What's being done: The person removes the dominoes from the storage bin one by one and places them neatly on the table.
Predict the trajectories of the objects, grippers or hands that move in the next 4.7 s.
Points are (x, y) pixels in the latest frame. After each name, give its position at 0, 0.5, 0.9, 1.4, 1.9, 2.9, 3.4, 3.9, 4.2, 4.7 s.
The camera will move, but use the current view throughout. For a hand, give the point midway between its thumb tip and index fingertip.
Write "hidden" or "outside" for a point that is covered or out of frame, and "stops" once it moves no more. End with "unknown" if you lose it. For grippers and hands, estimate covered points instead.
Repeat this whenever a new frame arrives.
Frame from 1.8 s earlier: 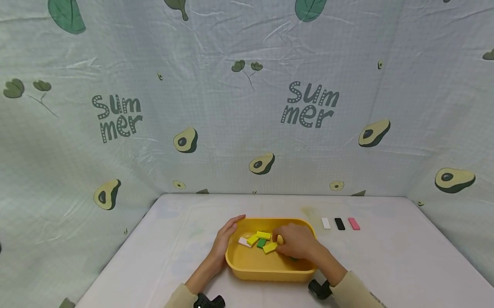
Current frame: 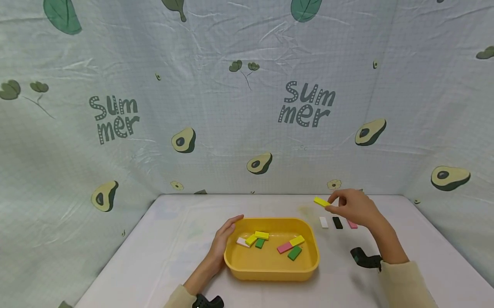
yellow domino: (322, 203) (347, 203) (359, 212) (365, 222) stops
right hand: (323, 208) (349, 209) (361, 218) (369, 228) (367, 228) (363, 224) (362, 224) (364, 221) (360, 212) (336, 204)

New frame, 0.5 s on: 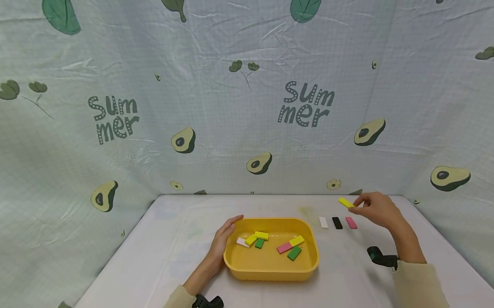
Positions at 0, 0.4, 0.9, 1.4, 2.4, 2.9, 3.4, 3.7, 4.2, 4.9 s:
yellow domino: (347, 203) (358, 212) (365, 222) stops
right hand: (348, 209) (361, 218) (369, 228) (366, 228) (363, 224) (362, 224) (364, 221) (360, 212) (335, 204) (294, 221)

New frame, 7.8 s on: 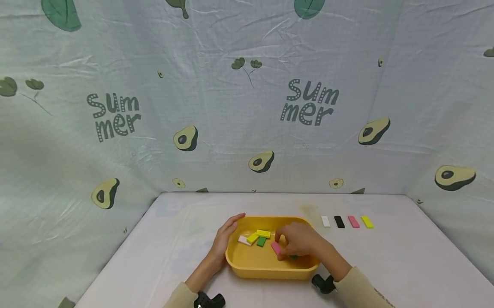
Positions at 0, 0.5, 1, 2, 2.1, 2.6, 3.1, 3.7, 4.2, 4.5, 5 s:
pink domino: (276, 248) (276, 248) (276, 244) (294, 219) (298, 215) (320, 203) (347, 202) (377, 213) (379, 219) stops
right hand: (274, 250) (273, 251) (273, 247) (291, 221) (295, 219) (316, 206) (343, 205) (374, 214) (377, 221) stops

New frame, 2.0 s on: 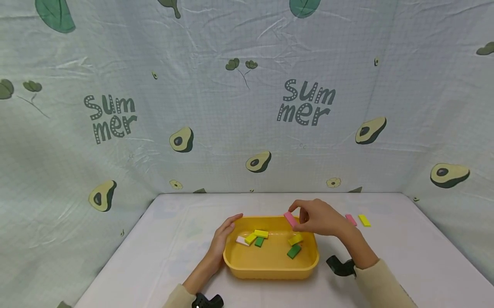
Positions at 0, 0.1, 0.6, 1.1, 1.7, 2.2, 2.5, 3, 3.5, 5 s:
pink domino: (290, 220) (294, 216) (317, 204) (344, 202) (375, 214) (377, 219) stops
right hand: (288, 222) (292, 220) (313, 207) (341, 205) (372, 214) (375, 221) stops

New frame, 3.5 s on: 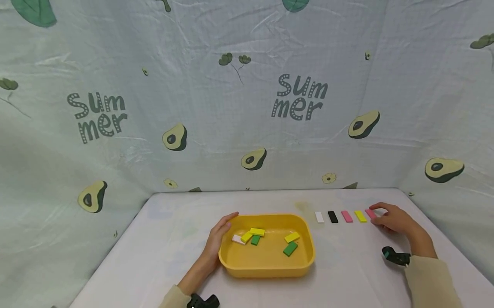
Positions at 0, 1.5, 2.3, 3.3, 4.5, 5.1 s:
yellow domino: (292, 237) (292, 237) (292, 237) hidden (274, 238) (272, 240)
right hand: (369, 215) (369, 214) (331, 191) (282, 234) (272, 236) (265, 241)

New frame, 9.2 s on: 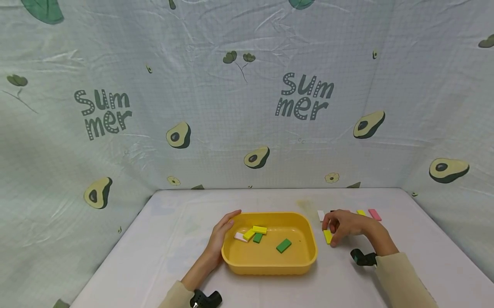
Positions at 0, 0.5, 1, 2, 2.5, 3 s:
right hand: (324, 238) (324, 233) (309, 221) (273, 242) (274, 246) (277, 246)

